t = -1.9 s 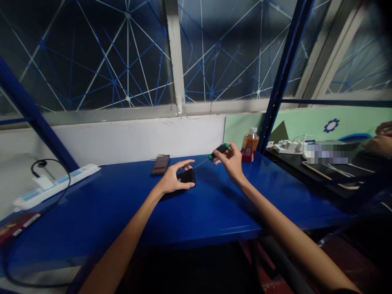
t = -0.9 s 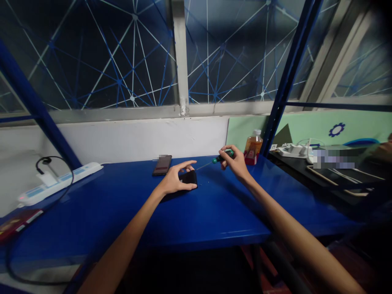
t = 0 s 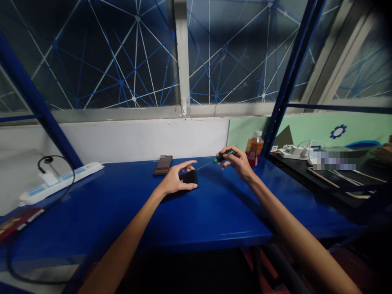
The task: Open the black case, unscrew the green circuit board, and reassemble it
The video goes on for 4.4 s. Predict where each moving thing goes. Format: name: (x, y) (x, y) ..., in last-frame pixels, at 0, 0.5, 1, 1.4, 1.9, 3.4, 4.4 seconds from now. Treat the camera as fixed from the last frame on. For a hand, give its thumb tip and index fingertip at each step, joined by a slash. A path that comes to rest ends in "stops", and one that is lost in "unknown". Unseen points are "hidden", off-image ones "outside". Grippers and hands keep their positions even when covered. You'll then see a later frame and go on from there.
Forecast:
black case: (186, 179) (185, 178) (185, 179) (185, 179) (185, 180) (176, 183) (175, 186)
green and black screwdriver: (217, 159) (218, 162) (217, 162) (217, 162) (215, 164) (212, 177) (212, 175)
left hand: (196, 185)/(197, 163) (196, 185)/(197, 162) (196, 186)/(197, 163) (196, 186)/(197, 164) (196, 188)/(198, 166) (194, 195)/(196, 171) (191, 185)/(194, 170)
right hand: (224, 155)/(223, 154) (222, 153)/(222, 154) (221, 154)/(222, 154) (223, 157)/(222, 153) (220, 156)/(222, 160) (216, 173)/(220, 178) (215, 176)/(220, 173)

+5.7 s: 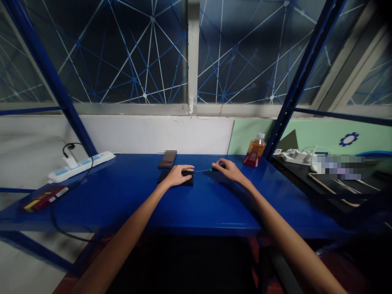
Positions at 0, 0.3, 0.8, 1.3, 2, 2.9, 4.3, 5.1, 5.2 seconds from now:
green and black screwdriver: (212, 169) (212, 168) (221, 166) (219, 169) (218, 168) (217, 169) (216, 174) (214, 179) (214, 179)
left hand: (191, 176)/(196, 168) (191, 176)/(195, 168) (194, 177)/(197, 168) (195, 177)/(197, 170) (200, 181)/(200, 180) (200, 180)/(200, 181) (200, 183)/(201, 180) (195, 174)/(197, 173) (195, 175)/(197, 173)
right hand: (214, 167)/(218, 169) (213, 168)/(218, 172) (225, 157)/(226, 165) (223, 161)/(224, 168) (224, 159)/(226, 168) (223, 159)/(224, 167) (219, 176)/(219, 177) (216, 179)/(217, 181) (216, 179)/(218, 182)

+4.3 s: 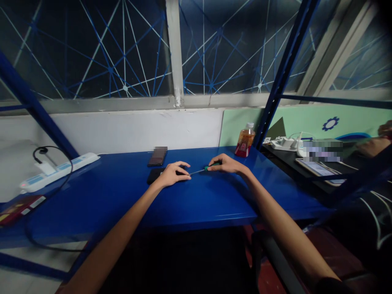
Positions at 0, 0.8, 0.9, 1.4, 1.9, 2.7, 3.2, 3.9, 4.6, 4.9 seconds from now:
left hand: (191, 178)/(192, 175) (186, 170)/(188, 168) (186, 171)/(188, 169) (185, 172)/(189, 171) (185, 172)/(189, 171) (184, 168)/(189, 171) (183, 168)/(188, 171) (185, 169)/(191, 172) (186, 170)/(191, 172) (185, 180)/(189, 165)
right hand: (209, 170)/(210, 171) (207, 173)/(209, 175) (207, 173)/(209, 175) (209, 178)/(210, 174) (208, 178)/(209, 170) (209, 168)/(215, 174) (209, 171)/(211, 173) (211, 169)/(216, 172) (212, 175)/(213, 171) (210, 172)/(217, 177)

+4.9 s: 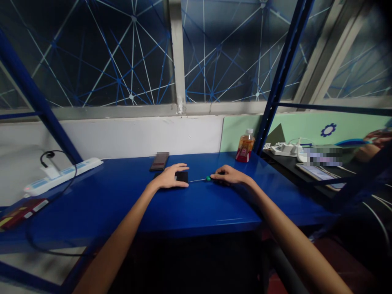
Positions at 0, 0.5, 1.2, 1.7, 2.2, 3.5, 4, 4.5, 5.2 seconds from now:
right hand: (212, 176)/(218, 182) (212, 176)/(217, 180) (212, 179)/(213, 176) (211, 173)/(214, 174) (210, 174)/(213, 176) (212, 176)/(214, 173) (213, 178)/(214, 173) (212, 177)/(215, 174) (211, 175)/(219, 178)

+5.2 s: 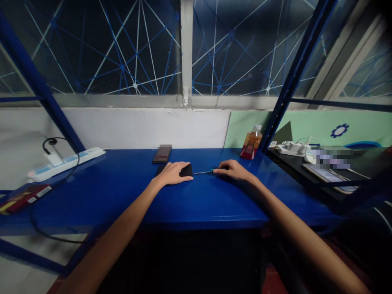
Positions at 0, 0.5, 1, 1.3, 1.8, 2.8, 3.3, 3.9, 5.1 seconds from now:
left hand: (193, 178)/(191, 163) (192, 178)/(191, 163) (193, 178)/(191, 163) (193, 178)/(191, 163) (192, 178)/(191, 163) (192, 178)/(191, 163) (192, 178)/(191, 163) (192, 178)/(191, 163) (197, 172)/(197, 174)
right hand: (215, 170)/(222, 174) (215, 170)/(221, 175) (215, 169)/(221, 174) (216, 171)/(220, 170) (217, 171)/(222, 172) (216, 170)/(223, 174) (216, 170)/(219, 171) (218, 162)/(221, 166) (218, 161)/(220, 166)

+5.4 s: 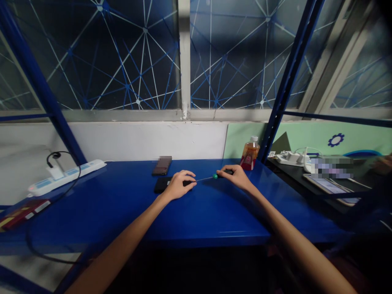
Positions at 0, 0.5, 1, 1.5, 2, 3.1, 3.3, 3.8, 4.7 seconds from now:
black case: (171, 185) (172, 184) (172, 184) (172, 184) (171, 184) (172, 184) (173, 185) (177, 184) (181, 188)
left hand: (197, 183)/(198, 184) (197, 183)/(197, 183) (198, 184)/(199, 183) (196, 182)/(198, 183) (196, 182)/(198, 184) (196, 185)/(200, 182) (196, 186)/(199, 174) (181, 189)/(188, 181) (191, 180)/(192, 177)
right hand: (218, 172)/(220, 177) (219, 171)/(220, 176) (219, 171)/(220, 176) (220, 170)/(221, 176) (219, 172)/(220, 177) (216, 184)/(224, 187) (217, 182)/(229, 186) (219, 181)/(231, 185) (220, 180)/(232, 184)

